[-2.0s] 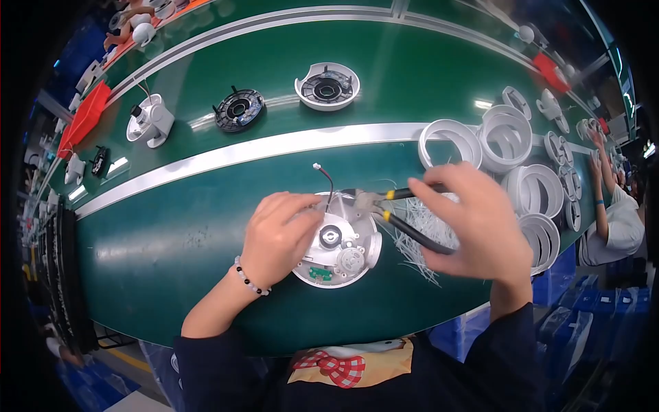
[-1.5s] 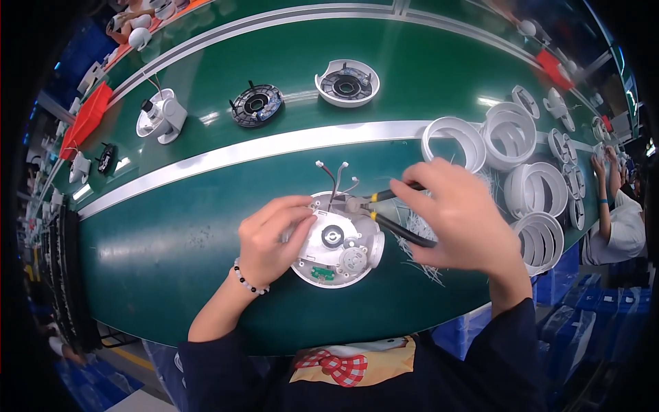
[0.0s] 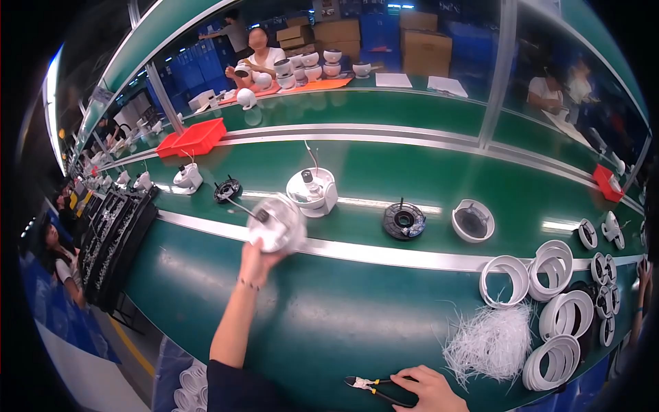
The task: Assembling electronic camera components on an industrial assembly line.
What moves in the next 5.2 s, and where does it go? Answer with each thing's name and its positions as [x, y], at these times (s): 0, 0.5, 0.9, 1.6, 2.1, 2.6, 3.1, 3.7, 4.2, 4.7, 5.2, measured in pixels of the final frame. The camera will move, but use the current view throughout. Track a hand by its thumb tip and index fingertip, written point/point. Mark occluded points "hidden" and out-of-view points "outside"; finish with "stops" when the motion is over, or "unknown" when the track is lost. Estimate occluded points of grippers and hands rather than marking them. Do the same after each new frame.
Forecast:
black and yellow cutting pliers: [375, 386] [346, 386] [335, 382] [362, 387] [426, 375] [392, 307] [376, 305] [426, 392] [296, 377] [277, 372] [250, 366]
white camera housing with wires: [276, 225] [269, 190] stops
white camera housing with wires: [312, 192] [312, 192] [312, 192] [312, 192] [349, 205] [335, 316] [312, 315] [298, 279] [337, 193] [322, 199] [322, 199]
black disc with circuit board: [404, 220] [404, 220] [399, 221] [218, 259] stops
black disc with circuit board: [227, 190] [227, 190] [227, 190] [227, 190] [227, 190] [227, 190] [227, 190] [227, 190] [227, 190] [257, 193] [224, 183]
left hand: [260, 237]/[267, 230] [304, 211]/[303, 208] [389, 213]/[385, 202] [264, 233]/[259, 215] [332, 208]/[335, 202] [315, 308]/[322, 288] [302, 307]/[311, 288] [303, 276]/[317, 266] [337, 209]/[351, 220] [249, 188]/[237, 188] [212, 190]/[215, 185]
right hand: [399, 408]/[395, 380] [373, 403]/[371, 378] [366, 408]/[361, 380] [385, 411]/[380, 376] [433, 409]/[444, 366] [419, 351]/[415, 308] [396, 351]/[395, 311] outside/[401, 371] [298, 401]/[293, 372] [276, 399]/[271, 363] [385, 331]/[394, 313]

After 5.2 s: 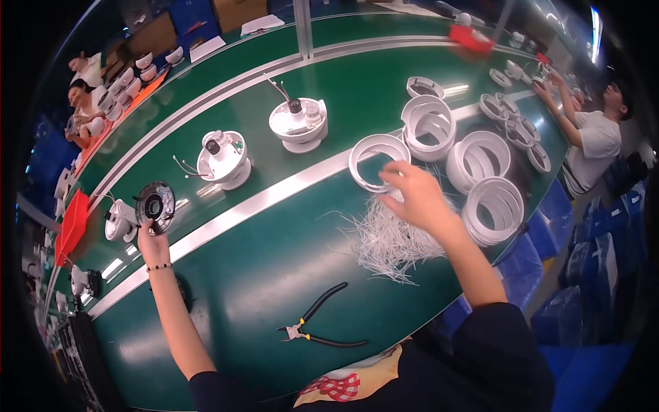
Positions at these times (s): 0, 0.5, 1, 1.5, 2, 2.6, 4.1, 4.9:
black disc with circuit board: [154, 207] [199, 226] [188, 246] [170, 250] [185, 270] [188, 274] [179, 268] [203, 258]
white plastic ring: [379, 162] [364, 171] [245, 256] [212, 240] [173, 271] [183, 274] [176, 269] [204, 263]
left hand: [150, 219]/[149, 213] [191, 242]/[187, 226] [188, 261]/[174, 250] [172, 266]/[159, 253] [158, 277]/[182, 250] [160, 269]/[186, 247] [152, 278]/[178, 242] [181, 253]/[189, 259]
right hand: [386, 201]/[383, 183] [393, 183]/[389, 182] [253, 285]/[250, 273] [207, 260]/[225, 195] [182, 304]/[194, 224] [199, 309]/[193, 230] [187, 307]/[195, 225] [223, 201]/[233, 221]

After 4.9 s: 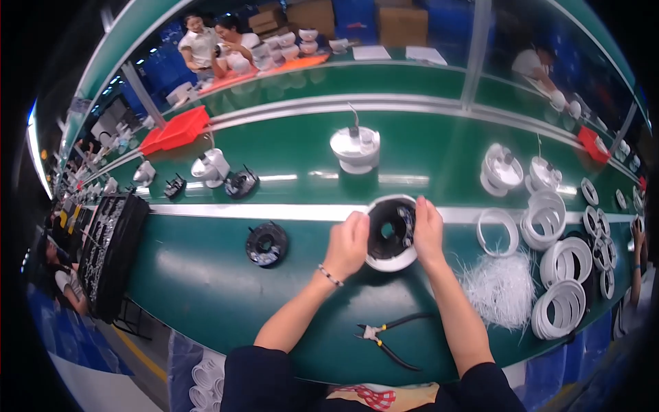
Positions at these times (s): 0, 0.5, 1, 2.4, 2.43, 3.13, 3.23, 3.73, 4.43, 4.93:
black and yellow cutting pliers: [382, 335] [382, 335] [382, 335] [348, 347] [362, 346] [396, 264] [386, 251] [383, 260] [266, 347] [259, 344]
white camera housing with wires: [355, 148] [355, 148] [355, 148] [355, 148] [355, 148] [309, 251] [303, 255] [271, 261] [342, 140] [293, 151]
black disc with circuit board: [391, 230] [383, 235] [358, 211] [291, 156] stops
white plastic ring: [391, 234] [385, 241] [360, 216] [291, 155] stops
left hand: [365, 215]/[363, 223] [353, 218]/[359, 220] [328, 221]/[333, 208] [363, 147]/[343, 140] [373, 145]/[357, 146] [309, 272]/[318, 231] [307, 274]/[315, 231] [305, 277]/[315, 237] [384, 149]/[390, 153] [270, 197]/[268, 183]
right hand: [418, 195]/[414, 214] [393, 177]/[405, 204] [407, 193]/[386, 210] [368, 389]/[366, 354] [376, 391]/[369, 353] [422, 300]/[428, 244] [412, 287]/[417, 231] [406, 299]/[410, 251] [285, 365]/[275, 335] [273, 360]/[264, 333]

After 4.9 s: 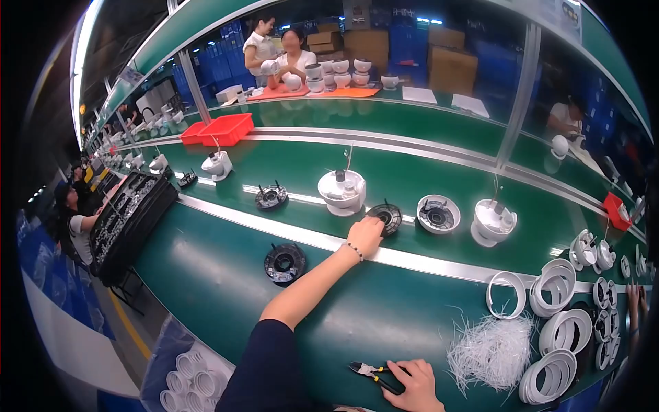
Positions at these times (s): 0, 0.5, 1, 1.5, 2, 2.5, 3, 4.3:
black and yellow cutting pliers: [379, 374] [362, 374] [347, 373] [343, 367] [387, 290] [379, 277] [379, 298] [267, 356]
white camera housing with wires: [342, 192] [342, 192] [342, 192] [349, 201] [339, 277] [329, 278] [320, 278] [344, 200]
black disc with circuit board: [384, 219] [265, 211] [192, 227] stops
black disc with circuit board: [272, 197] [272, 197] [272, 197] [272, 197] [272, 197] [272, 197] [272, 197] [291, 195]
left hand: [381, 240]/[382, 227] [269, 237]/[258, 230] [277, 200]/[267, 198] [343, 204]/[338, 196] [331, 279]/[330, 245] unknown
right hand: [389, 387]/[391, 363] [374, 388]/[376, 364] [360, 387]/[361, 365] [354, 383]/[360, 360] [404, 317]/[409, 283] [393, 305]/[404, 271] [391, 322]/[398, 296] [288, 370]/[280, 346]

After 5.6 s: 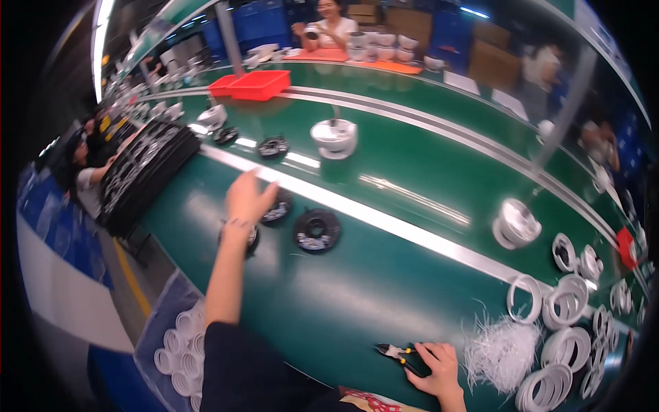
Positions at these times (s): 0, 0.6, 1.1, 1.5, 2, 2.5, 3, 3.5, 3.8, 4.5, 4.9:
black and yellow cutting pliers: [406, 356] [400, 355] [455, 299] [466, 274] [464, 269] [380, 317] [354, 328] [377, 340] stops
white camera housing with wires: [334, 138] [331, 141] [415, 237] [440, 264] [451, 263] [449, 193] [452, 167] [480, 176] stops
black disc with circuit board: [272, 147] [272, 147] [272, 147] [272, 147] [272, 147] [272, 147] [272, 147] [272, 147] [272, 147] [349, 158] [382, 175]
white plastic ring: [524, 299] [524, 299] [524, 299] [524, 299] [524, 299] [524, 299] [524, 299] [524, 299] [520, 291] [418, 282] [404, 274]
left hand: [285, 183]/[264, 171] [346, 144]/[346, 143] [385, 248]/[399, 215] [406, 277]/[420, 233] [410, 273]/[425, 235] [423, 204]/[431, 192] [442, 168]/[440, 178] [335, 198]/[337, 170] [300, 153]/[301, 147] [347, 154]/[345, 146] [376, 174]/[380, 166]
right hand: [413, 368]/[420, 347] [407, 364]/[413, 341] [467, 320]/[486, 290] [482, 306]/[504, 280] [487, 307]/[509, 283] [416, 356]/[438, 329] [379, 362]/[395, 334] [536, 287]/[541, 269] [539, 276]/[539, 272] [441, 293]/[450, 276] [400, 315]/[411, 244]

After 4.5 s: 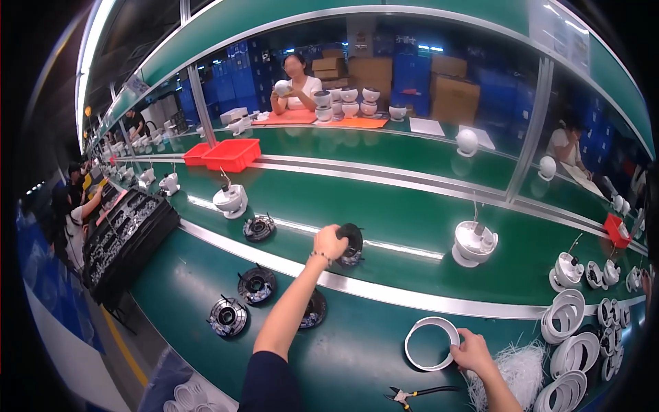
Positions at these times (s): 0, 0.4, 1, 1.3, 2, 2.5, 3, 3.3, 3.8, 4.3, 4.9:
black disc with circuit board: [348, 243] [388, 264] [387, 263] [376, 260] [359, 285] [362, 290] [377, 293] [399, 272] [401, 249] [389, 248] [389, 248]
black disc with circuit board: [258, 228] [258, 228] [258, 228] [258, 228] [258, 228] [258, 228] [258, 228] [258, 228] [258, 228] [258, 228] [324, 239]
white plastic ring: [431, 343] [417, 341] [406, 338] [396, 332] [353, 283] [360, 288] [386, 291] [417, 275] [406, 250] [389, 248] [389, 248]
white plastic ring: [564, 392] [564, 392] [564, 392] [564, 392] [564, 392] [564, 392] [564, 392] [564, 392] [564, 392] [543, 402] [397, 344]
left hand: [345, 239]/[341, 231] [378, 262]/[380, 253] [379, 265]/[376, 249] [369, 263]/[365, 246] [334, 254]/[371, 260] [338, 261]/[375, 266] [345, 259]/[377, 268] [359, 241]/[381, 243] [372, 226]/[371, 226] [313, 216]/[312, 210] [325, 238]/[319, 229]
right hand: [454, 348]/[460, 330] [421, 376]/[420, 316] [389, 363]/[413, 306] [398, 357]/[410, 298] [347, 320]/[401, 254] [346, 322]/[399, 263] [356, 329]/[393, 263] [364, 307]/[418, 267] [553, 384]/[568, 371] [570, 393]/[577, 386] [401, 323]/[397, 317]

